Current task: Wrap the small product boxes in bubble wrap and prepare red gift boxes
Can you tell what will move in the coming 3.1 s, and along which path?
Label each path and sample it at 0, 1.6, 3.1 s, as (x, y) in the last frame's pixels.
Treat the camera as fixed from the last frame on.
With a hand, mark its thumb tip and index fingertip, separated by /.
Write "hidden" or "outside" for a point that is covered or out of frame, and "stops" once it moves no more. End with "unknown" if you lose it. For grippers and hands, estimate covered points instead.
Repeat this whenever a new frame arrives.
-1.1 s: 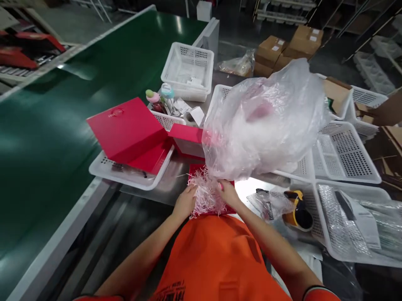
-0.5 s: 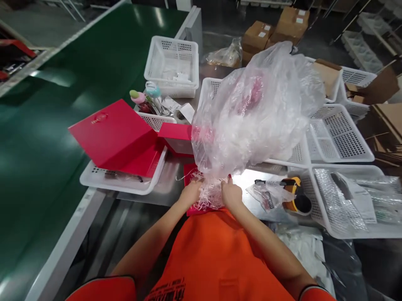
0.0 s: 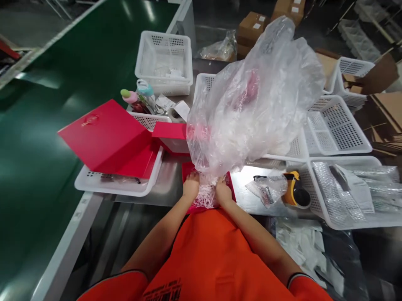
small product in clear plastic bag: (266, 189) (190, 186) (198, 196)
red gift box lid: (176, 137) (176, 137) (199, 165)
left hand: (197, 180)/(200, 176) (182, 188)/(183, 179) (174, 164)/(175, 161)
right hand: (218, 187)/(220, 177) (199, 188)/(191, 182) (227, 178)/(229, 161)

